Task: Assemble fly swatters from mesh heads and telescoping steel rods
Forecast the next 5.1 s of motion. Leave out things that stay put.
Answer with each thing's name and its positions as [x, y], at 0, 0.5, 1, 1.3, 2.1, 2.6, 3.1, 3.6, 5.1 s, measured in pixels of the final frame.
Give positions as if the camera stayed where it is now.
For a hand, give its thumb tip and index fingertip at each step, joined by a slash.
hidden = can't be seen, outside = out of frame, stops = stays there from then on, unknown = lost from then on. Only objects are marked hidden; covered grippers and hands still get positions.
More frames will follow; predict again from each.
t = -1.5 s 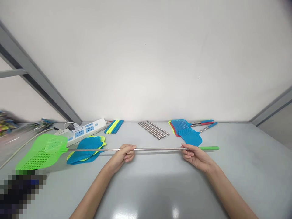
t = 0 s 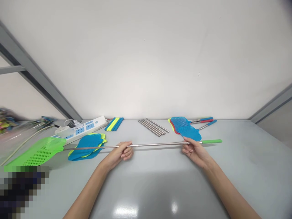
green fly swatter with telescoping steel rod: [128, 146] [130, 147] [132, 148] [137, 150] [164, 145] [170, 144] [184, 151] stops
left hand: [133, 142]/[125, 152] [136, 143]/[134, 155] [138, 143]/[139, 154] [143, 145]/[145, 158] [132, 138]/[141, 144] [122, 136]/[135, 142] [140, 144]/[151, 161] [132, 144]/[145, 157] [139, 148]/[139, 161]
right hand: [186, 137]/[189, 143] [184, 137]/[184, 142] [184, 136]/[178, 141] [181, 139]/[175, 143] [186, 137]/[187, 143] [187, 136]/[188, 144] [176, 144]/[170, 152] [172, 147]/[165, 149] [172, 146]/[169, 161]

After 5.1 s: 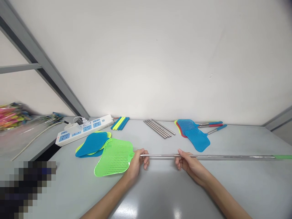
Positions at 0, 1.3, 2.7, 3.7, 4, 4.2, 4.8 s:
green fly swatter with telescoping steel rod: [194, 156] [202, 161] [198, 166] [197, 163] [195, 160] [194, 158] [200, 159]
left hand: [145, 150]/[145, 163] [148, 151]/[143, 162] [156, 158]/[154, 175] [154, 156]/[166, 162] [152, 156]/[165, 161] [152, 154]/[165, 160] [149, 149]/[160, 151]
right hand: [180, 151]/[177, 166] [179, 153]/[187, 169] [173, 159]/[181, 176] [175, 156]/[178, 169] [179, 153]/[181, 167] [179, 153]/[181, 168] [180, 151]/[181, 164]

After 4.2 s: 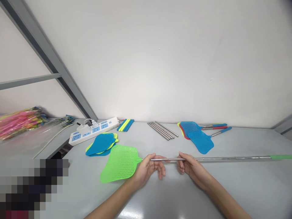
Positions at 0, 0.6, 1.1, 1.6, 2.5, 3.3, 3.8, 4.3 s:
green fly swatter with telescoping steel rod: [197, 159] [202, 159] [208, 162] [210, 161] [210, 161] [208, 161] [208, 164] [206, 163]
left hand: [155, 154]/[168, 160] [153, 149]/[163, 152] [142, 145]/[151, 147] [146, 145]/[152, 148] [148, 148]/[155, 151] [149, 150]/[156, 152] [150, 151]/[159, 154] [150, 150]/[160, 153]
right hand: [182, 153]/[183, 168] [183, 151]/[184, 164] [183, 151]/[185, 160] [184, 152]/[188, 163] [184, 151]/[190, 164] [185, 151]/[190, 164] [184, 152]/[188, 167] [184, 152]/[189, 169]

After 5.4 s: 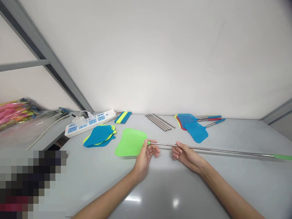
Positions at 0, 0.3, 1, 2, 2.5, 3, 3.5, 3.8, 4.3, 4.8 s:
green fly swatter with telescoping steel rod: [201, 148] [201, 149] [201, 150] [202, 150] [202, 151] [202, 153] [203, 152] [198, 151] [194, 147] [204, 145]
left hand: [148, 140]/[156, 143] [147, 140]/[156, 143] [150, 141]/[158, 144] [152, 142]/[159, 145] [150, 142]/[159, 144] [152, 143]/[159, 146] [153, 144]/[160, 145] [153, 143]/[159, 144] [149, 139]/[156, 140] [143, 136]/[150, 136]
right hand: [178, 141]/[182, 152] [178, 142]/[181, 153] [177, 143]/[181, 155] [177, 143]/[181, 155] [176, 143]/[179, 156] [174, 144]/[178, 156] [174, 145]/[178, 157] [174, 143]/[177, 155] [178, 139]/[184, 153] [183, 136]/[187, 150]

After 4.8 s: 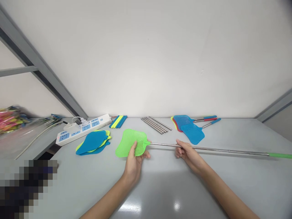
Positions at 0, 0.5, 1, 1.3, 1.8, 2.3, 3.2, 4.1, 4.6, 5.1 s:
green fly swatter with telescoping steel rod: [200, 148] [208, 148] [207, 147] [204, 145] [204, 144] [204, 144] [201, 145] [201, 153] stops
left hand: [138, 143]/[145, 141] [131, 135]/[129, 128] [138, 140]/[133, 133] [139, 142]/[136, 136] [142, 143]/[137, 135] [150, 154]/[153, 143] [152, 159]/[150, 166] [149, 159]/[149, 167] [152, 161]/[150, 169] [151, 158]/[155, 159]
right hand: [178, 140]/[183, 154] [179, 139]/[184, 152] [179, 139]/[181, 154] [180, 139]/[182, 153] [181, 139]/[183, 152] [181, 139]/[183, 153] [176, 146]/[177, 162] [171, 153]/[174, 166] [170, 154]/[173, 167] [171, 152]/[173, 165]

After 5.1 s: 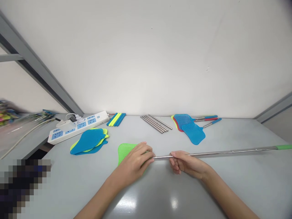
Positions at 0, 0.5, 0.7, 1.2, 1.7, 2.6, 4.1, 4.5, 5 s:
green fly swatter with telescoping steel rod: [203, 154] [205, 154] [207, 153] [209, 152] [207, 149] [204, 151] [201, 152] [187, 144] [185, 145]
left hand: [152, 159]/[156, 160] [151, 157]/[156, 153] [151, 158]/[157, 154] [151, 166]/[151, 139] [149, 171]/[156, 144] [148, 177]/[159, 154] [154, 159]/[155, 162] [148, 153]/[152, 153] [147, 153]/[152, 153]
right hand: [173, 152]/[174, 166] [175, 147]/[176, 159] [176, 147]/[177, 158] [177, 148]/[177, 160] [178, 148]/[180, 161] [174, 151]/[176, 166] [172, 149]/[177, 162] [183, 138]/[187, 148] [182, 139]/[186, 149]

